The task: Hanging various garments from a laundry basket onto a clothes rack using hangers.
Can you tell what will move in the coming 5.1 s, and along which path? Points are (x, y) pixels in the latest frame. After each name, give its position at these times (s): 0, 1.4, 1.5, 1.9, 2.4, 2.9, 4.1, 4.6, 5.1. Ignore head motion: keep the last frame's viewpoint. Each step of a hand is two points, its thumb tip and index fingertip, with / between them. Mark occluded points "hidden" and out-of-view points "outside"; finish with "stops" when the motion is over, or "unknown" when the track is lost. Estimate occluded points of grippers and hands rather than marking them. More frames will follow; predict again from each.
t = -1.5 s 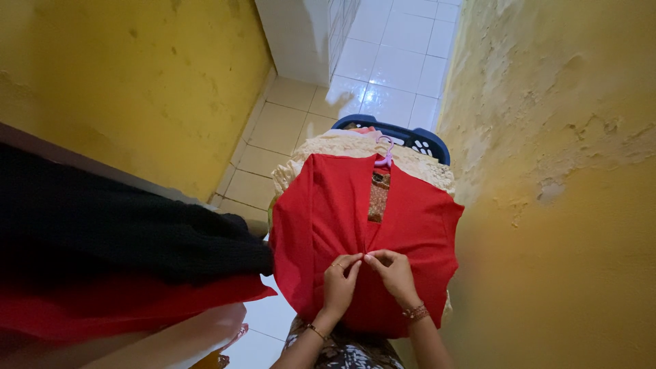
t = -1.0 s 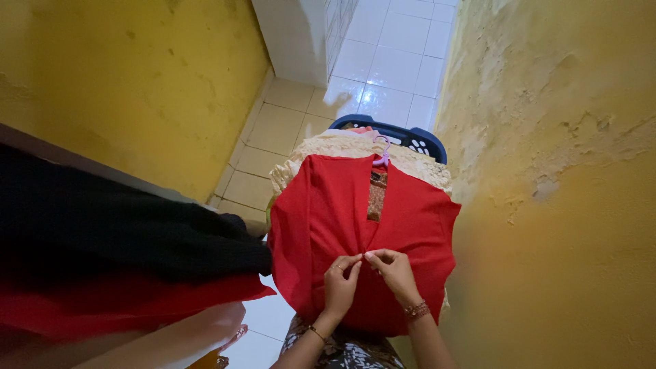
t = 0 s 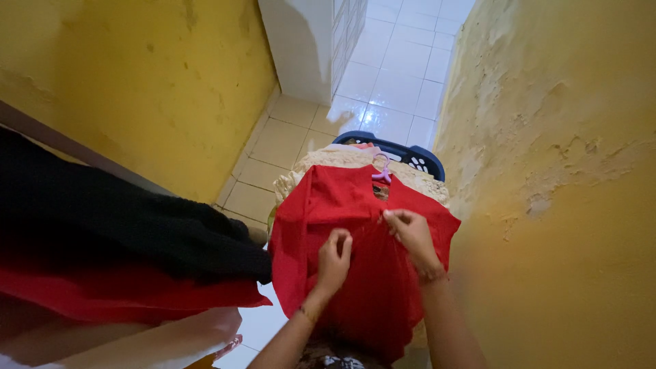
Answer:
red blouse: (365, 246) (364, 239) (365, 240) (365, 239) (371, 244) (378, 244) (378, 244) (380, 242) (378, 248)
left hand: (350, 238)/(349, 236) (364, 258)/(363, 254) (365, 259)/(364, 255) (362, 261)/(363, 252) (367, 267)/(367, 258) (367, 265)/(369, 259) (379, 265)/(380, 257) (375, 259)/(376, 254) (376, 250)/(384, 244)
right hand: (384, 215)/(381, 222) (376, 254)/(374, 250) (376, 254)/(374, 250) (381, 252)/(379, 247) (389, 244)/(387, 239) (387, 266)/(388, 264) (389, 262)/(392, 258) (397, 254)/(397, 252) (401, 265)/(405, 268)

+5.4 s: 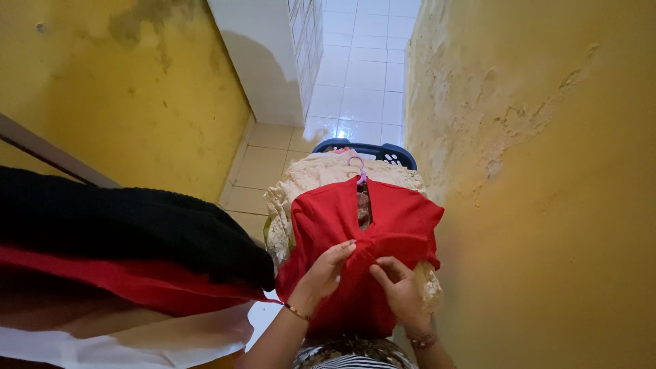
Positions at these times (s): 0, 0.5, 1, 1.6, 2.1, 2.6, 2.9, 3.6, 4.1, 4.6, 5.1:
left hand: (352, 248)/(360, 242) (347, 273)/(345, 259) (338, 266)/(341, 267) (369, 276)/(366, 273) (369, 277)/(366, 275) (369, 279)/(364, 280) (356, 281)/(354, 272) (361, 275)/(360, 271) (370, 282)/(370, 278) (358, 287)/(364, 278) (363, 286)/(370, 274)
right hand: (372, 269)/(376, 264) (392, 264)/(386, 262) (388, 271)/(386, 265) (380, 277)/(381, 267) (378, 276)/(379, 267) (382, 275)/(382, 267) (391, 267)/(384, 263) (382, 280)/(374, 261) (383, 275)/(375, 260) (386, 276)/(375, 262) (384, 259)/(379, 246)

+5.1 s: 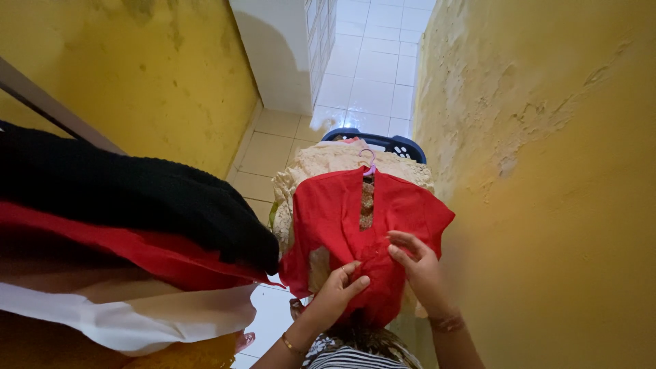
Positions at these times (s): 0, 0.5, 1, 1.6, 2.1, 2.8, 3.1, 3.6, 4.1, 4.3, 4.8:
left hand: (368, 278)/(374, 266) (354, 266)/(361, 258) (330, 282)/(332, 284) (369, 280)/(371, 284) (365, 285)/(368, 286) (339, 286)/(340, 284) (362, 285)/(364, 284) (374, 291)/(372, 291) (374, 288)/(372, 290) (375, 290)/(372, 290) (352, 323)/(352, 321)
right hand: (390, 251)/(385, 239) (387, 287)/(386, 272) (415, 290)/(402, 273) (394, 303)/(394, 281) (414, 290)/(403, 275) (414, 281)/(410, 276) (399, 288)/(399, 280) (390, 285)/(392, 279) (390, 288)/(390, 282) (391, 284)/(391, 278) (401, 325)/(398, 308)

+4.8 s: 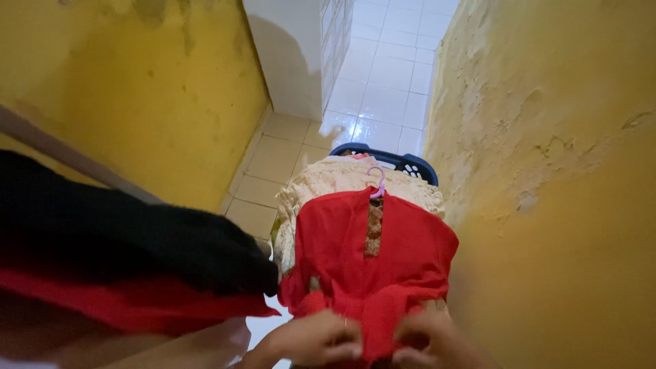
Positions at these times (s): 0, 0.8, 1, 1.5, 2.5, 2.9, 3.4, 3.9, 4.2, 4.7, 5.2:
red blouse: (371, 269) (364, 272) (361, 267) (353, 313) outside outside outside outside outside outside outside
lilac plastic hanger: (379, 191) (376, 206) (377, 203) (370, 256) outside outside outside (232, 334) (156, 343) outside outside
left hand: (355, 347)/(355, 343) (331, 216)/(329, 210) (325, 216)/(323, 209) (278, 288)/(273, 271) outside outside outside outside outside outside outside
right hand: (404, 349)/(401, 331) (420, 232)/(425, 237) (421, 215)/(417, 216) (382, 229)/(379, 242) unknown

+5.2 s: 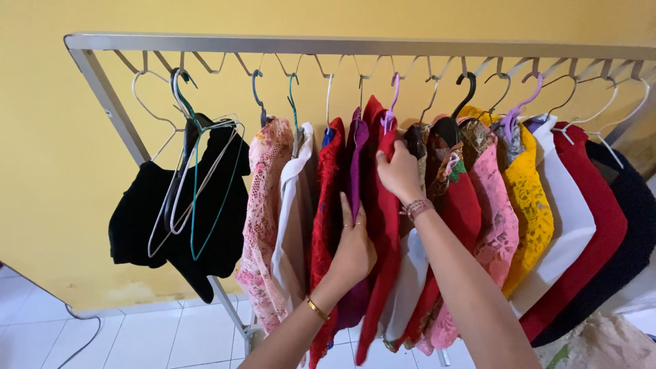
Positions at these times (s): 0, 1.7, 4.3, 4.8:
cream lace garment: (605, 346) (605, 346) hidden outside
left hand: (363, 241)/(359, 200) outside unknown
right hand: (380, 152)/(390, 146) outside outside outside

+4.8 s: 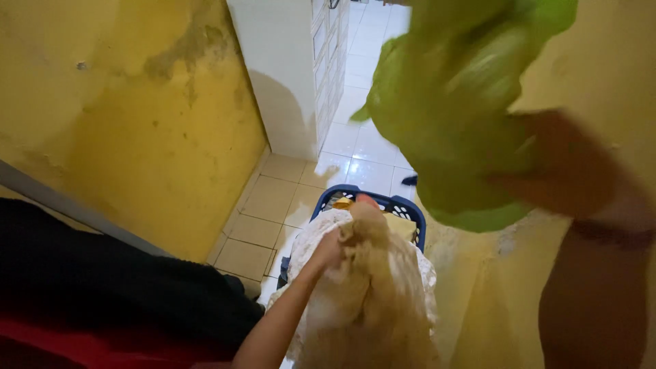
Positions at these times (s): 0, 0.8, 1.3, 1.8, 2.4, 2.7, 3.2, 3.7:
cream lace garment: (369, 292) (333, 222) (333, 222) (333, 222) (333, 222) (333, 222) (333, 222) hidden
green blouse with pink lining: (466, 113) (328, 280) (338, 290) (381, 283) (379, 282) (363, 292) (363, 293) (376, 294)
left hand: (360, 229)/(361, 227) (275, 302)/(267, 291) (279, 311)/(282, 289) (253, 273)/(255, 250) (333, 194)/(341, 175) (316, 246)/(317, 233) (318, 228)/(317, 223) (310, 204)/(311, 206)
right hand: (535, 168)/(521, 140) (353, 260)/(358, 251) (331, 233)/(325, 226) (451, 250)/(464, 233) (451, 209)/(454, 211) (412, 248)/(414, 248) (412, 241)/(411, 239) (449, 214)/(447, 209)

